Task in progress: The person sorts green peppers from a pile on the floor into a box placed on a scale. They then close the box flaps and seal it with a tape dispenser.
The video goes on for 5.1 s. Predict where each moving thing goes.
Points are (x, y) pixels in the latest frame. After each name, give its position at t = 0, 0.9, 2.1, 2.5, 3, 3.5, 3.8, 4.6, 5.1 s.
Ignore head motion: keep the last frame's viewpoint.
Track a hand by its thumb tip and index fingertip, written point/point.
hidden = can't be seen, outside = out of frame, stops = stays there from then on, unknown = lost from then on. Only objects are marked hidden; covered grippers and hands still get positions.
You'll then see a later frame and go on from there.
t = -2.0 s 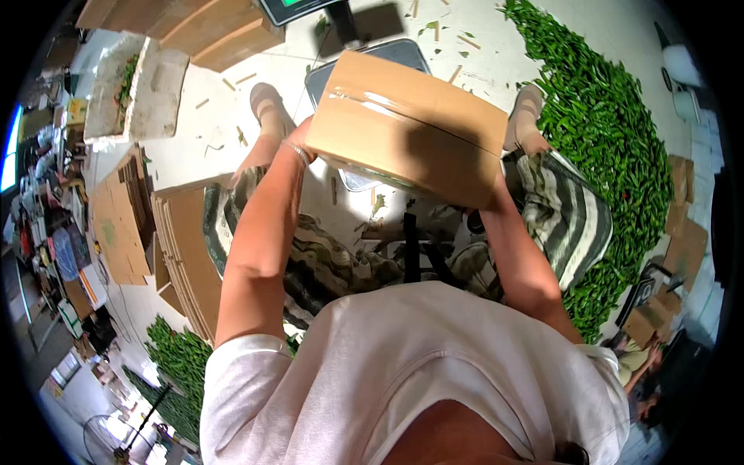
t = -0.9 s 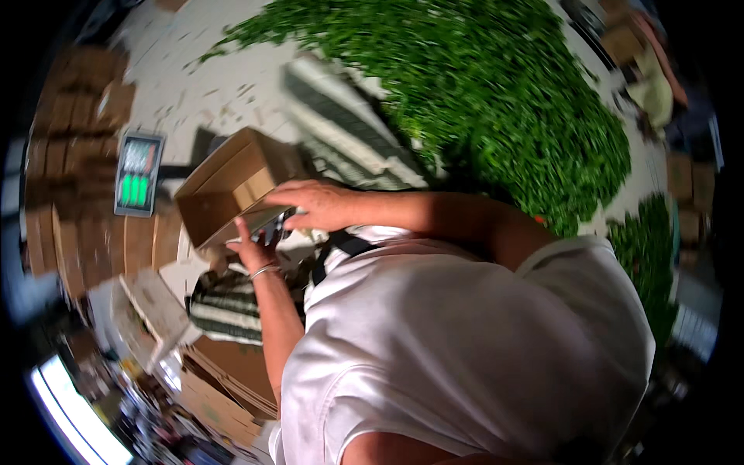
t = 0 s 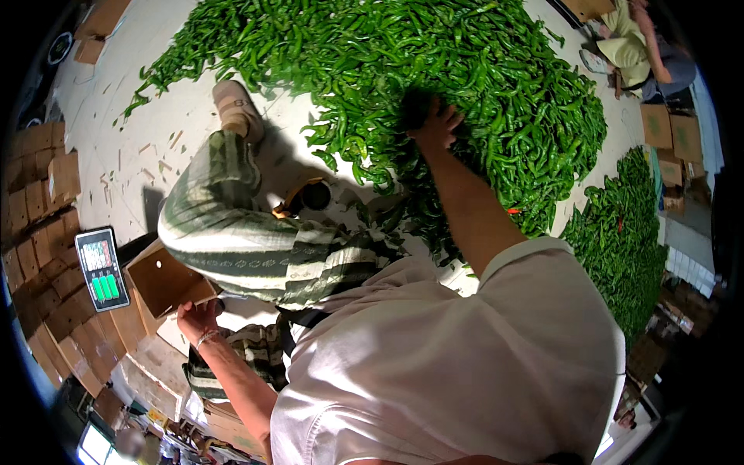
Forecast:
handful of green peppers: hidden (384, 85) (415, 115) (403, 95) hidden hidden hidden hidden hidden
handful of green peppers: hidden hidden hidden hidden hidden hidden (390, 140) (342, 23) (144, 237)
left hand: (186, 303)/(187, 300) (188, 311)/(190, 307) (174, 296)/(158, 304) (188, 304)/(147, 278) (160, 359)/(146, 345) (172, 392)/(161, 381) (172, 379)/(161, 373) (172, 371)/(156, 378) (175, 371)/(159, 381)
right hand: (410, 131)/(431, 97) (368, 119)/(364, 86) (456, 125)/(400, 56) (385, 111)/(373, 54) (397, 155)/(371, 126) (402, 172)/(379, 150) (400, 173)/(380, 148) (260, 49)/outside (153, 291)/(124, 265)

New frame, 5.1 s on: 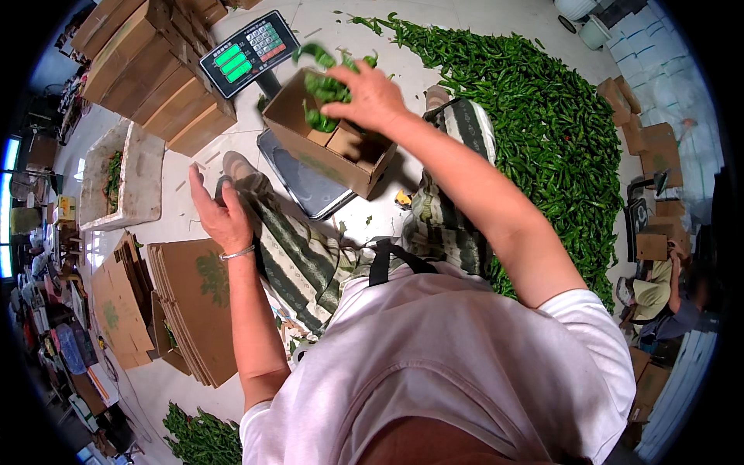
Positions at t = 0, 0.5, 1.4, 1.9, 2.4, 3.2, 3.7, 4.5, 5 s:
handful of green peppers: (329, 87) (340, 142) (340, 142) (340, 142) (340, 142) (340, 142) (340, 142) (340, 142) hidden
handful of green peppers: hidden hidden hidden hidden hidden hidden (545, 255) (552, 105) (336, 133)
left hand: (225, 183)/(194, 167) (225, 185)/(198, 167) (460, 142)/(481, 115) (481, 150)/(499, 125) (474, 153)/(498, 123) (489, 164)/(509, 139) (489, 167)/(511, 140) (317, 147)/(287, 124) (298, 171)/(274, 154)
right hand: (326, 116)/(333, 74) (511, 108)/(506, 100) (526, 248)/(550, 235) (517, 254)/(536, 237) (524, 268)/(530, 241) (541, 265)/(539, 249) (537, 268)/(535, 252) (553, 126)/(565, 84) (336, 127)/(319, 99)

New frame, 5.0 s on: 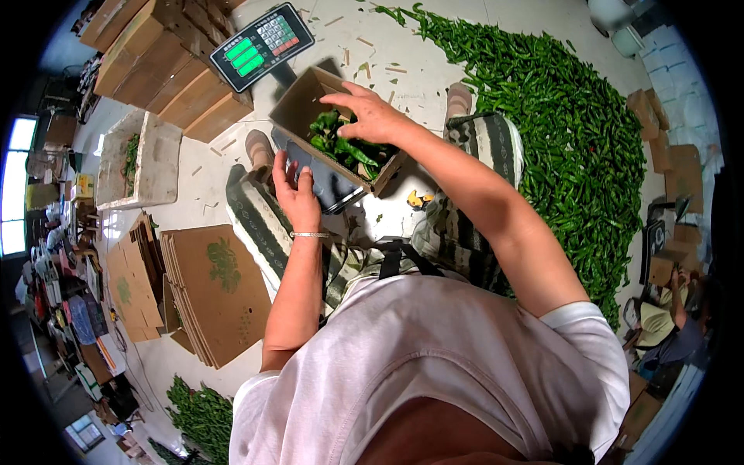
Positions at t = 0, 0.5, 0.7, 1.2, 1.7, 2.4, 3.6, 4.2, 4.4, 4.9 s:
handful of green peppers: (343, 135) (374, 139) hidden hidden hidden hidden hidden hidden hidden hidden
handful of green peppers: hidden hidden hidden hidden hidden (542, 217) (604, 199) (374, 80) (366, 91) (352, 122)
left hand: (303, 171)/(280, 152) (339, 162)/(323, 134) (435, 152)/(432, 114) (487, 158)/(501, 125) (484, 160)/(496, 124) (487, 169)/(498, 134) (442, 147)/(431, 105) (292, 146)/(280, 121) (283, 147)/(277, 129) (270, 147)/(267, 139)
right hand: (342, 129)/(325, 99) (577, 209)/(585, 205) (572, 269)/(583, 276) (529, 215)/(560, 216) (537, 209)/(558, 213) (531, 210)/(556, 208) (605, 212)/(613, 183) (383, 105)/(365, 68) (372, 84)/(355, 92) (337, 110)/(341, 96)

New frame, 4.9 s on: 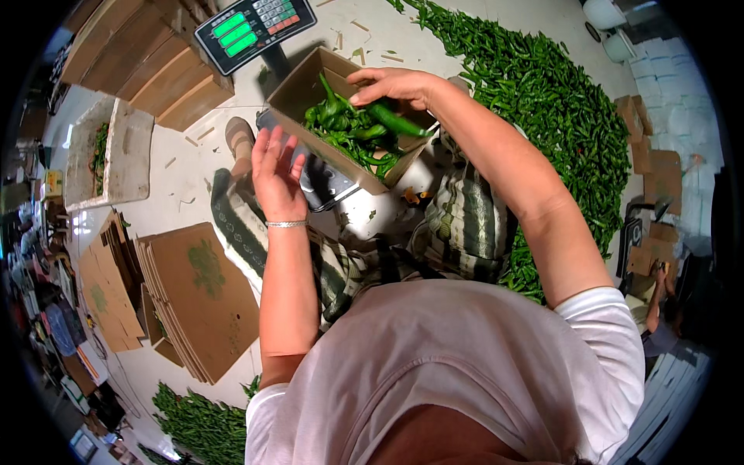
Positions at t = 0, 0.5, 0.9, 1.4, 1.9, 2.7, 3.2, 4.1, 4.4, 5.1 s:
open cardboard box: (346, 120) (346, 120) (346, 139) (303, 127) (263, 107) (353, 115) stops
pair of long green peppers: hidden hidden hidden hidden hidden (524, 221) (512, 211) (331, 67) (199, 132) (188, 109)
left hand: (272, 143)/(266, 131) (284, 133)/(265, 125) (310, 154)/(285, 137) (266, 129)/(264, 124) (243, 131)/(241, 134) (533, 228)/(532, 224) (524, 214)/(523, 202) (337, 68)/(330, 50) (202, 129)/(203, 110) (178, 107)/(183, 83)
right hand: (352, 103)/(350, 86) (492, 49)/(484, 30) (537, 233)/(536, 225) (541, 277)/(543, 275) (535, 268)/(550, 267) (541, 239)/(540, 235) (530, 225)/(533, 219) (543, 236)/(548, 214) (543, 235)/(547, 217) (582, 211)/(588, 192)

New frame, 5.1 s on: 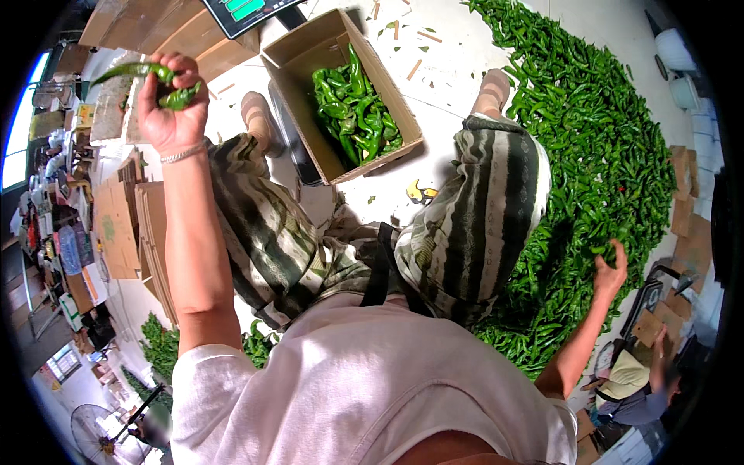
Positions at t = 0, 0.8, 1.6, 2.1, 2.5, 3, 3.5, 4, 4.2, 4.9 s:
pair of long green peppers: (157, 84) (146, 86) (182, 180) (201, 238) (123, 287) hidden hidden hidden hidden hidden
small bunch of green peppers: (603, 250) (329, 104) hidden hidden hidden hidden hidden hidden hidden hidden
left hand: (145, 83)/(154, 59) (135, 87)/(141, 62) (172, 179)/(177, 160) (189, 240)/(190, 230) (116, 298)/(115, 285) (158, 208)/(150, 201) (186, 142)/(167, 122) (171, 149)/(146, 133) (170, 147)/(145, 132) (169, 155)/(145, 140)
right hand: (602, 260)/(615, 241) (349, 109)/(347, 68) (399, 131)/(397, 107) (532, 80)/(520, 58) (573, 101)/(553, 65) (588, 203)/(582, 208) (502, 268)/(531, 267) (498, 225)/(520, 199) (506, 231)/(522, 203) (488, 236)/(496, 214)

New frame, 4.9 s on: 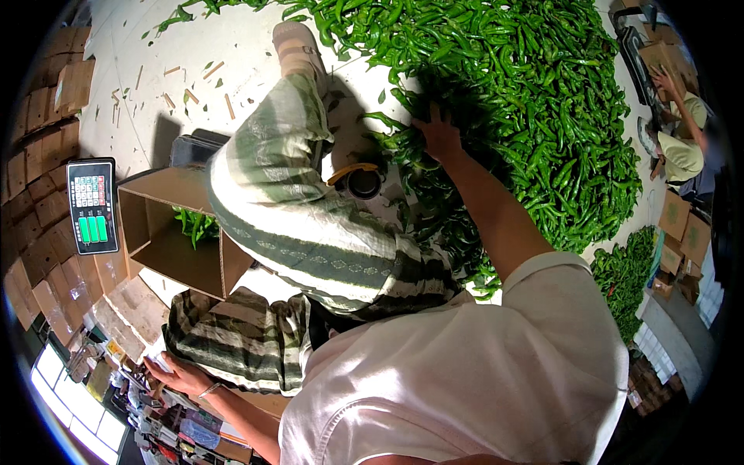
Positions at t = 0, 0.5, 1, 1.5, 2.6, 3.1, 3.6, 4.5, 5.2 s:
handful of green peppers: (428, 121) (457, 98) (98, 242) hidden hidden hidden hidden hidden hidden
small bunch of green peppers: hidden hidden hidden hidden hidden (384, 126) (385, 121) (153, 239) hidden
right hand: (430, 148)/(417, 124) (454, 107)/(462, 86) (115, 240)/(90, 239) (391, 38)/(390, 34) (399, 141)/(395, 109) (390, 156)/(372, 120) (396, 135)/(381, 118) (160, 269)/(140, 238) (373, 138)/(363, 114)

